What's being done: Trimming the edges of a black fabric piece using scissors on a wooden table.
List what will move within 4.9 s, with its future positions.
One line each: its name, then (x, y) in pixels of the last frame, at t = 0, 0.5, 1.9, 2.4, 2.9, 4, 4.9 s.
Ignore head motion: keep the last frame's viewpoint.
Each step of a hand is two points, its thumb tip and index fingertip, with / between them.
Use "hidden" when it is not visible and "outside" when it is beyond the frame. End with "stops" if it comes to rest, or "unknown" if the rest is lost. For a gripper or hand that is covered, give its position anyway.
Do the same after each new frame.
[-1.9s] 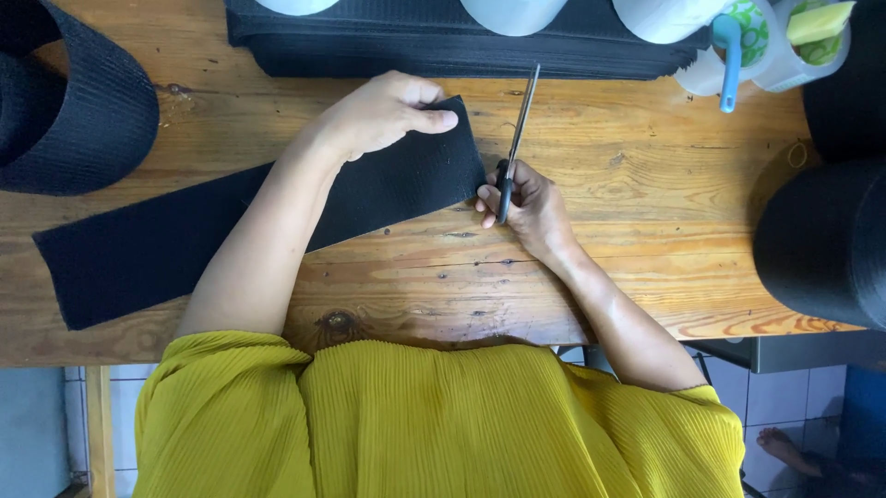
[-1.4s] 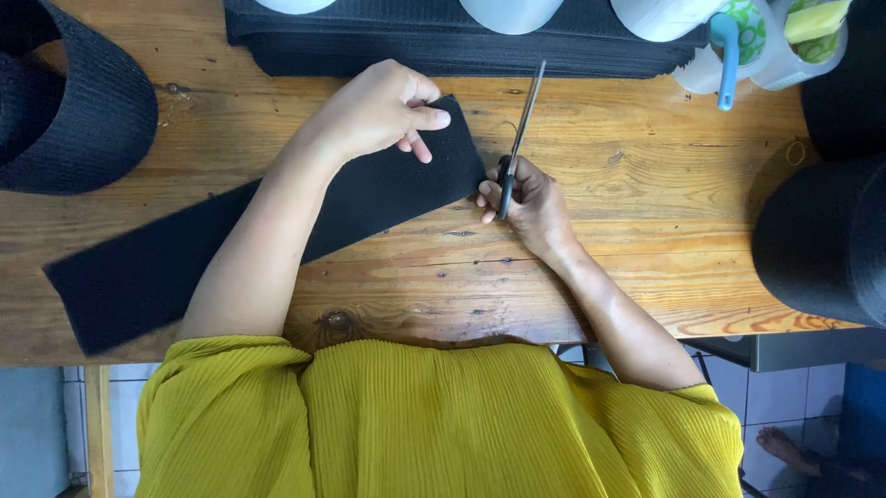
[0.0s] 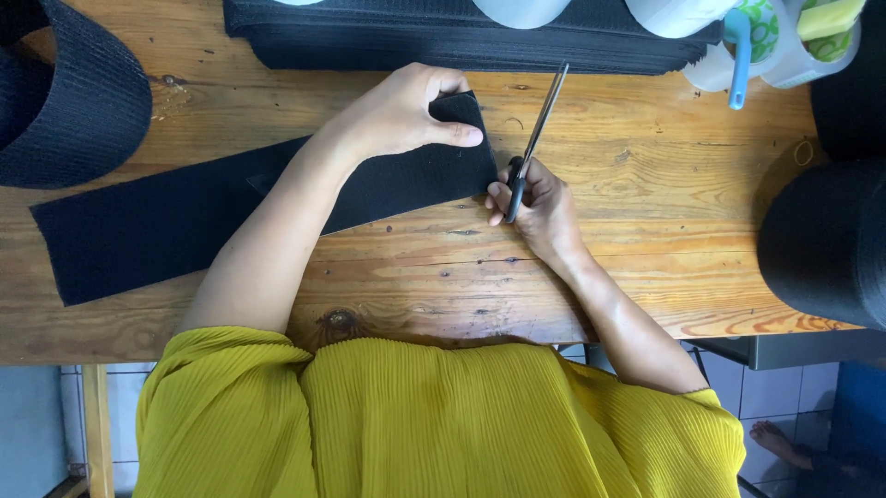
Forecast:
long black fabric strip: (255, 198) (247, 197) (238, 194) stops
black-handled scissors: (527, 158) (520, 156) (494, 192) (493, 194) (492, 190) stops
left hand: (479, 142)/(488, 114) (467, 163)/(493, 104) (460, 151)/(477, 98) (460, 154)/(476, 106) stops
right hand: (491, 186)/(502, 183) (488, 193)/(500, 186) (484, 235)/(504, 197) (483, 239)/(516, 223) (480, 239)/(513, 220) (482, 230)/(521, 218) (479, 228)/(519, 214)

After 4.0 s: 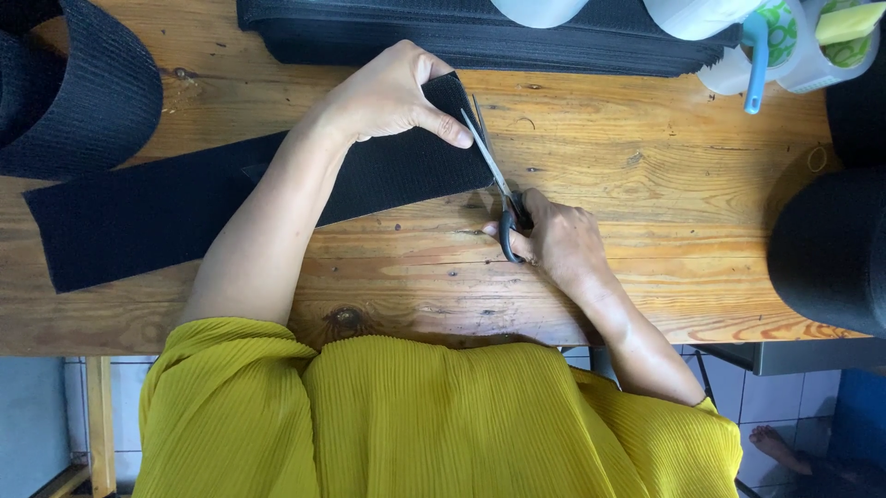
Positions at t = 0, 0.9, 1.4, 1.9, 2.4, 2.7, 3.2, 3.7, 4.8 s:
left hand: (469, 149)/(486, 109) (471, 154)/(491, 108) (472, 153)/(488, 110) (470, 159)/(491, 119) (470, 159)/(485, 126) (471, 164)/(493, 127) (471, 161)/(490, 126) (472, 168)/(490, 133) (472, 164)/(479, 138)

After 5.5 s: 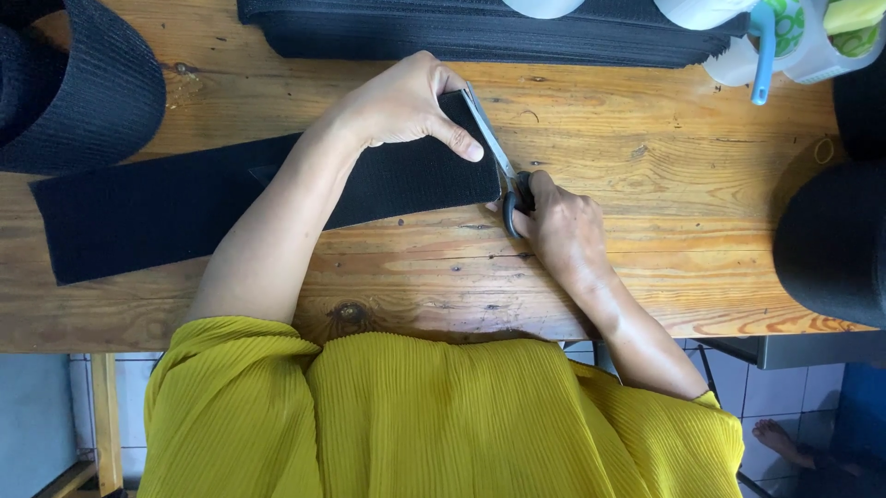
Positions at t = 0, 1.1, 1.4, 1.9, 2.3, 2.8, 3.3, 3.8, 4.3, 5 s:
black-handled scissors: (507, 167) (548, 139) (546, 138) (542, 136) (534, 146) (507, 162) (506, 158) (504, 155) (503, 155) (539, 143)
left hand: (478, 164)/(489, 135) (485, 166)/(507, 109) (487, 129)/(469, 132) (489, 129)/(464, 133) (488, 129)/(464, 133) (485, 132)/(483, 128) (483, 133)/(480, 127) (485, 131)/(476, 128) stops
right hand: (509, 201)/(537, 199) (497, 158)/(518, 146) (498, 159)/(518, 148) (497, 160)/(517, 148) (510, 192)/(540, 176) (494, 210)/(536, 191) (491, 208)/(533, 193) (488, 207)/(533, 193) (486, 207)/(534, 195) (516, 193)/(544, 194)

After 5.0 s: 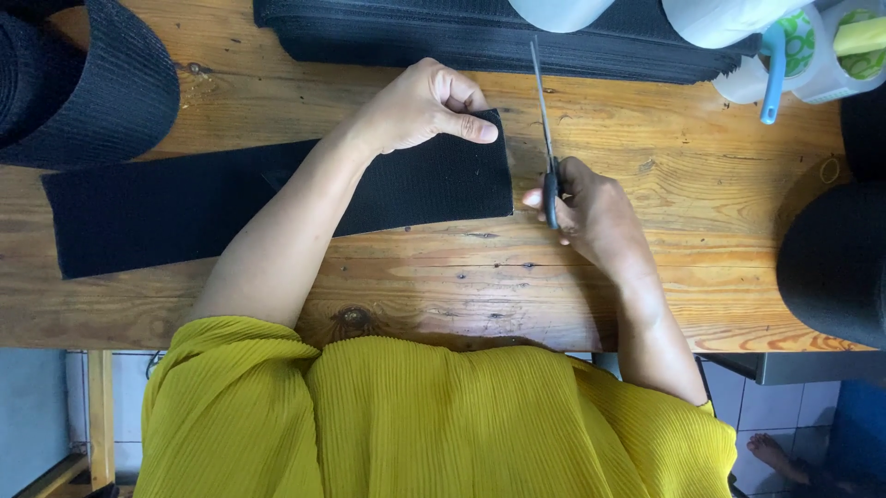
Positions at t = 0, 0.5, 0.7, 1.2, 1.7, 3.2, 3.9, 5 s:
black-handled scissors: (548, 152) (519, 164) (517, 164) (514, 164) (513, 163) (570, 138) (573, 156) (578, 148)
right hand: (524, 201)/(552, 203) (503, 220)/(542, 203) (500, 220)/(543, 202) (496, 218)/(543, 203) (494, 218)/(541, 205) (534, 180)/(554, 161) (508, 192)/(530, 180) (514, 179)/(535, 164)

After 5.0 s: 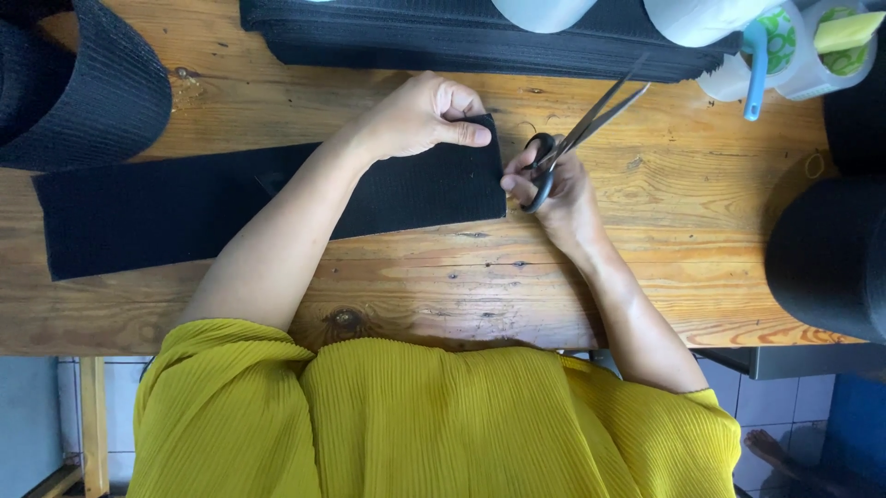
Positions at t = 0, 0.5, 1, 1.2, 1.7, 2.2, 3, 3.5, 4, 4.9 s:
long black fabric strip: (270, 196) (267, 193) (274, 190) (273, 191) (273, 193) (274, 193) (272, 195) (281, 199) (296, 198) (331, 194)
black-handled scissors: (565, 145) (574, 141) (543, 151) (545, 150) (536, 150) (597, 122) (592, 144) (570, 156) (542, 150) (542, 150)
left hand: (492, 141)/(472, 141) (487, 136)/(476, 135) (493, 138)/(489, 112) (494, 136)/(493, 117) (497, 139)/(488, 115) (500, 137)/(488, 128) (491, 136)/(485, 135) (508, 137)/(495, 143) (524, 132)/(508, 139) (455, 146)/(425, 146)
right hand: (503, 177)/(523, 163) (508, 186)/(526, 162) (497, 186)/(522, 169) (498, 187)/(524, 169) (502, 189)/(522, 171) (540, 158)/(565, 144) (598, 190)/(627, 169) (589, 182)/(605, 164) (519, 175)/(511, 168) (551, 152)/(546, 173)

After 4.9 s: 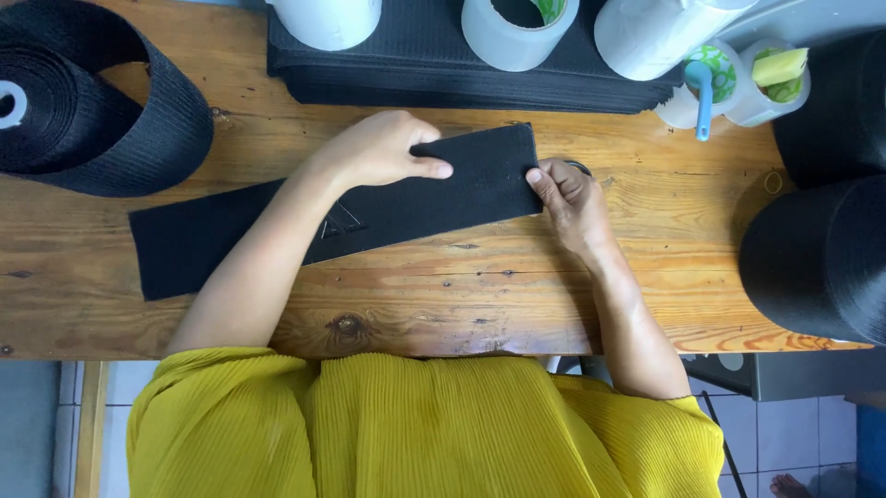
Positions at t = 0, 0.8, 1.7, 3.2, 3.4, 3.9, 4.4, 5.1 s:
long black fabric strip: (339, 212) (420, 118) (398, 188) (438, 188) (436, 190) (368, 203) (362, 220) (368, 202)
left hand: (447, 167)/(422, 169) (409, 65)/(373, 92) (352, 210)/(348, 215) (280, 215)/(267, 209) (276, 214)/(263, 208) (210, 209)/(197, 208) (179, 215)/(181, 231) (168, 217)/(154, 230)
right hand: (532, 173)/(530, 192) (545, 188)/(536, 149) (599, 188)/(585, 176) (605, 184)/(605, 171) (603, 184)/(604, 174) (540, 204)/(542, 195) (551, 213)/(557, 192) (566, 187)/(577, 188)

